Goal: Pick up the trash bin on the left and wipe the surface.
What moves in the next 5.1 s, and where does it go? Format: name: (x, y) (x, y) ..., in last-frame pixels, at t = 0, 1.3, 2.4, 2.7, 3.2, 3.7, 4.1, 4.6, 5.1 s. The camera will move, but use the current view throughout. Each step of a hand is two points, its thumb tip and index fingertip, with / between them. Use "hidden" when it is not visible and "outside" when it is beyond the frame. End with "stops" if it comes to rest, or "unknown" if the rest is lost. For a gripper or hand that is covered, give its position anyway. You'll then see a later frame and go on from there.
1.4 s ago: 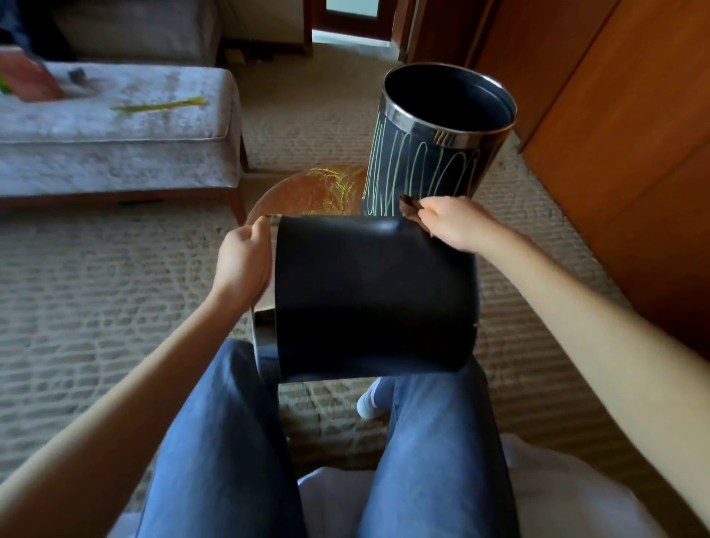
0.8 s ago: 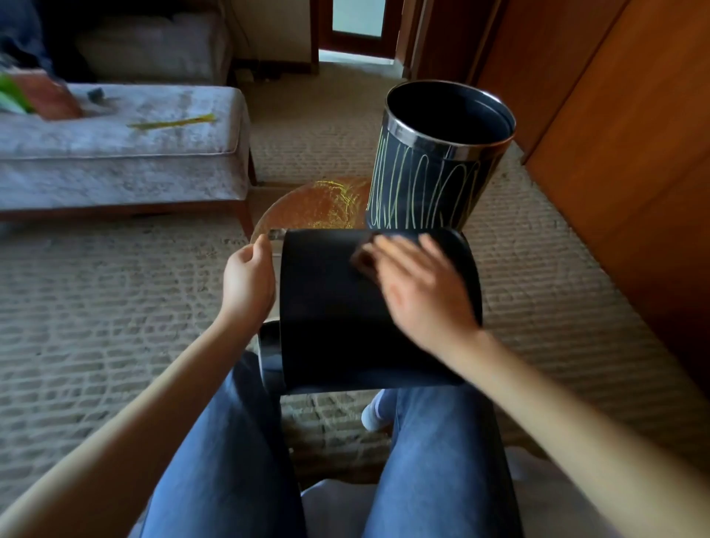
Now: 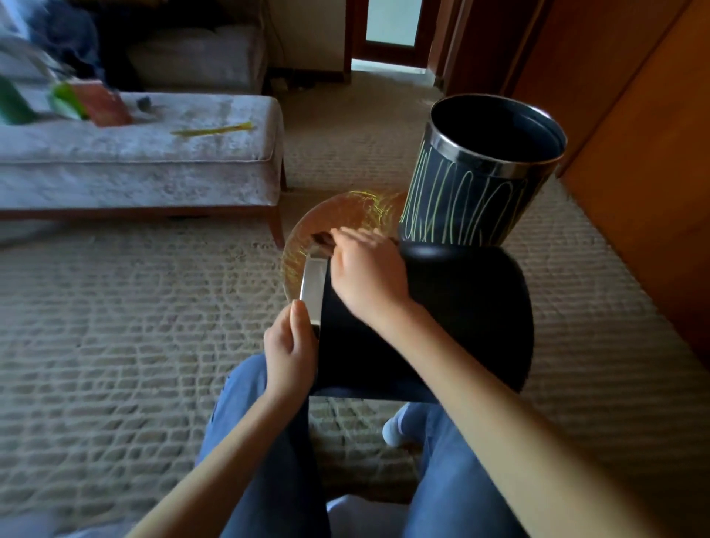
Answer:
plain black trash bin with chrome rim: (419, 322) (398, 293) (383, 280) (385, 282) (391, 290) (388, 287) (390, 288) (388, 273) (401, 284)
brown wiping cloth: (325, 241) (462, 245) (373, 215) (408, 171) (438, 161) (448, 177) (493, 177) (383, 253) (350, 241)
left hand: (294, 303)/(302, 335) (314, 226)/(310, 261) (382, 146)/(362, 174) (385, 154)/(351, 179) (366, 152)/(346, 190) (429, 152)/(398, 174) (398, 159)/(373, 185) (412, 150)/(378, 174) (441, 158)/(405, 182)
right hand: (342, 246)/(338, 238) (484, 254)/(475, 237) (384, 240)/(373, 195) (420, 190)/(422, 153) (450, 169)/(451, 140) (456, 194)/(464, 153) (491, 173)/(516, 151) (400, 278)/(398, 232) (378, 237)/(358, 217)

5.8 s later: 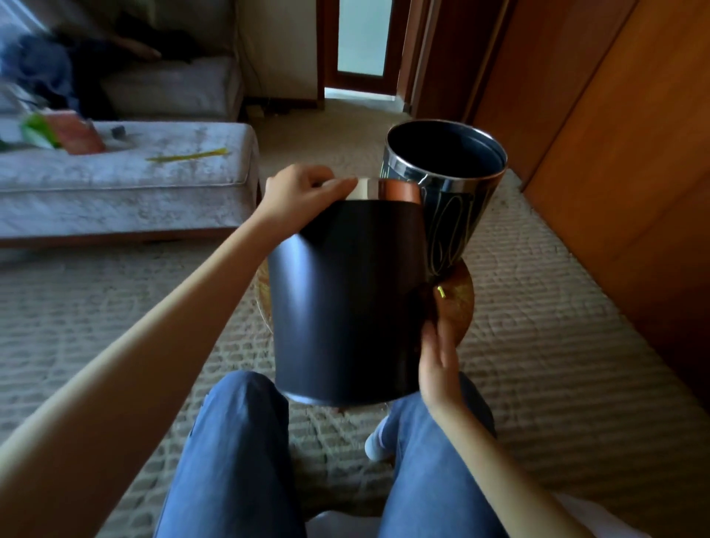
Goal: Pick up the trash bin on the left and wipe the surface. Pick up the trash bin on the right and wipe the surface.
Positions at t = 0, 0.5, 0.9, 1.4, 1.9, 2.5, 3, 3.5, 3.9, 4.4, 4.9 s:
plain black trash bin with chrome rim: (347, 291) (341, 300) (317, 242) (313, 195) stops
black trash bin with yellow scribbles: (442, 197) (442, 197) (442, 197) (442, 197) (442, 197) (470, 188) (499, 245) (393, 317) (368, 313) stops
brown wiping cloth: (428, 308) (365, 185) (370, 299) (393, 309) (419, 307) (511, 286) (636, 269) (503, 273) (477, 266) (499, 287) (458, 284)
left hand: (351, 176)/(323, 202) (336, 196)/(314, 214) (328, 155)/(304, 168) (334, 181)/(318, 184) (392, 178)/(382, 148) (490, 117)/(479, 132) (432, 166)/(438, 186) (298, 275)/(304, 282) (275, 276)/(271, 281) (276, 260)/(275, 272) (277, 262)/(283, 253)
right hand: (424, 316)/(431, 285) (378, 199)/(372, 173) (389, 283)/(371, 268) (403, 292)/(388, 282) (436, 292)/(422, 280) (533, 284)/(535, 280) (626, 264)/(628, 260) (505, 259)/(504, 259) (472, 258)/(465, 257) (524, 268)/(495, 252) (450, 284)/(449, 271)

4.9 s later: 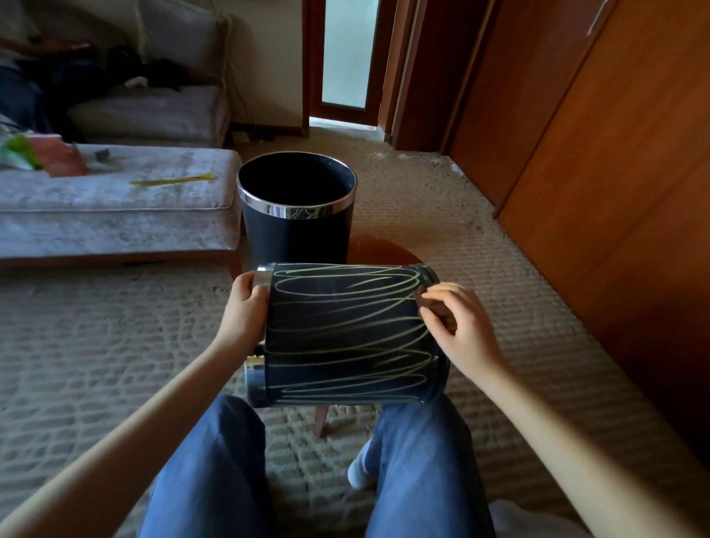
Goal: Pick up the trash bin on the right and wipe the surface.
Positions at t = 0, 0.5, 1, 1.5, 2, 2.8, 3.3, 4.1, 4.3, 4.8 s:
black trash bin with yellow scribbles: (346, 335) (346, 333) (346, 332) (351, 337) (353, 338) (354, 337) (356, 339) stops
brown wiping cloth: (434, 308) (418, 288) (413, 291) (399, 279) (382, 265) (366, 290) (347, 269) (333, 286) (342, 314) (317, 309)
left hand: (263, 287)/(268, 278) (263, 262)/(261, 254) (261, 262)/(261, 253) (259, 269)/(260, 256) (257, 276)/(261, 262) (258, 274)/(260, 260) (257, 280)/(259, 265) (257, 283)/(260, 266) (258, 282)/(260, 265) (257, 288)/(260, 268)
right hand: (426, 309)/(426, 297) (424, 294)/(413, 279) (414, 317)/(396, 299) (398, 279)/(381, 274) (380, 269)/(368, 267) (374, 290)/(360, 284) (350, 265)/(338, 266) (351, 292)/(332, 282) (347, 333)/(326, 328) (335, 313)/(316, 309)

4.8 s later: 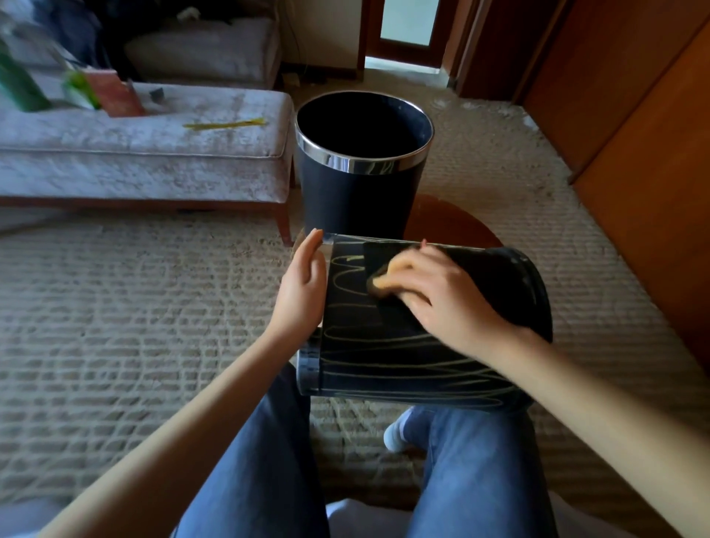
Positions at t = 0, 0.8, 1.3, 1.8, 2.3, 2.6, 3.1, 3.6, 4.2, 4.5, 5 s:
brown wiping cloth: (384, 283) (362, 280) (350, 278) (371, 253) (519, 297) (573, 284) (503, 282) (485, 292) (475, 298) (453, 253) (428, 251)
left hand: (316, 252)/(318, 228) (314, 259)/(317, 232) (313, 258)/(317, 235) (315, 257)/(324, 231) (329, 237)/(338, 261) (328, 244)/(333, 269) (321, 248)/(323, 237) (322, 242)/(313, 227) (322, 245)/(315, 228) (320, 251)/(314, 230) (318, 261)/(313, 238)
right hand: (404, 290)/(382, 283) (375, 291)/(352, 287) (359, 308)/(334, 308) (383, 250)/(363, 245) (532, 300)/(522, 287) (572, 258)/(562, 249) (507, 289)/(514, 270) (517, 294)/(495, 277) (512, 304)/(485, 282) (487, 264)/(461, 243) (442, 250)/(433, 245)

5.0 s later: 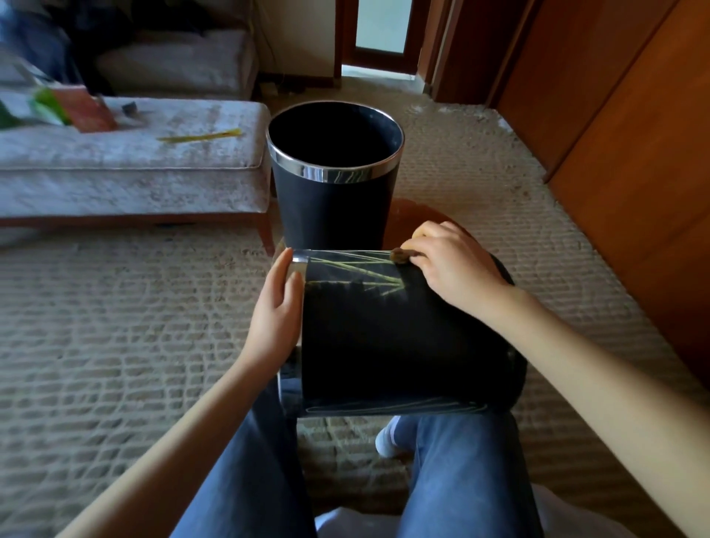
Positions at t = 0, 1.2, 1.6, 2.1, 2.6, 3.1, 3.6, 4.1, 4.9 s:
brown wiping cloth: (403, 256) (363, 263) (359, 324) (351, 327) (322, 256) (472, 321) (484, 355) (466, 301) (453, 279)
left hand: (294, 271)/(289, 248) (294, 281)/(289, 253) (293, 278)/(289, 252) (291, 279)/(288, 252) (289, 281)/(288, 252) (300, 252)/(308, 263) (300, 266)/(307, 290) (302, 267)/(301, 261) (303, 262)/(296, 247)
right hand: (416, 255)/(408, 250) (385, 264)/(367, 259) (392, 321)/(365, 311) (377, 327)/(350, 320) (337, 253)/(320, 252) (486, 308)/(471, 291) (506, 344)/(487, 328) (480, 285)/(459, 275) (464, 262)/(443, 257)

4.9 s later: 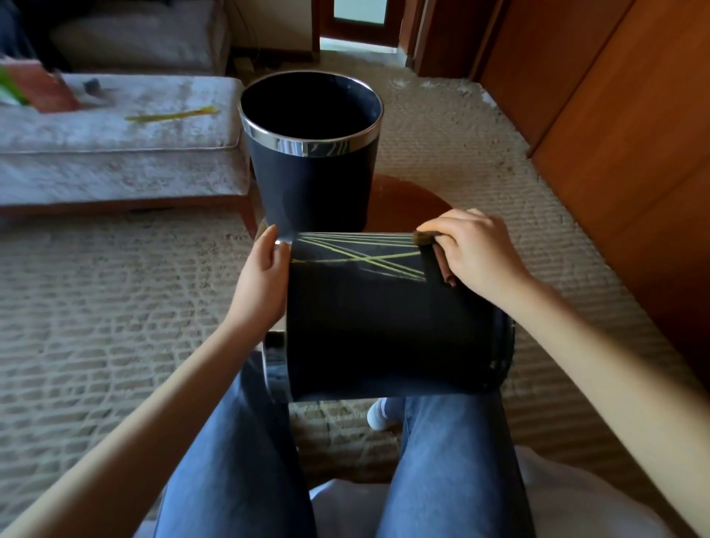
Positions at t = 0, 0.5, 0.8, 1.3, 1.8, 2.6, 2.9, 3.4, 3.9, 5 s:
black trash bin with yellow scribbles: (388, 316) (389, 314) (391, 314) (391, 317) (393, 317) (394, 315) (393, 314) (385, 308) (381, 305) (384, 301)
brown wiping cloth: (435, 251) (408, 300) (401, 279) (369, 255) (346, 271) (309, 243) (298, 319) (525, 283) (460, 282) (434, 323)
left hand: (283, 239)/(275, 224) (279, 242)/(272, 224) (277, 243)/(273, 224) (275, 251)/(272, 229) (275, 252)/(272, 227) (272, 243)/(272, 224) (272, 246)/(287, 243) (281, 227)/(296, 246) (272, 246)/(287, 269) (272, 234)/(262, 218)
right hand: (446, 232)/(425, 229) (423, 277)/(401, 271) (418, 268)/(394, 256) (382, 236)/(359, 232) (360, 255)/(335, 250) (320, 226)/(298, 223) (314, 326)/(294, 326) (528, 256)/(531, 250) (457, 275)/(464, 268) (452, 335)/(436, 313)

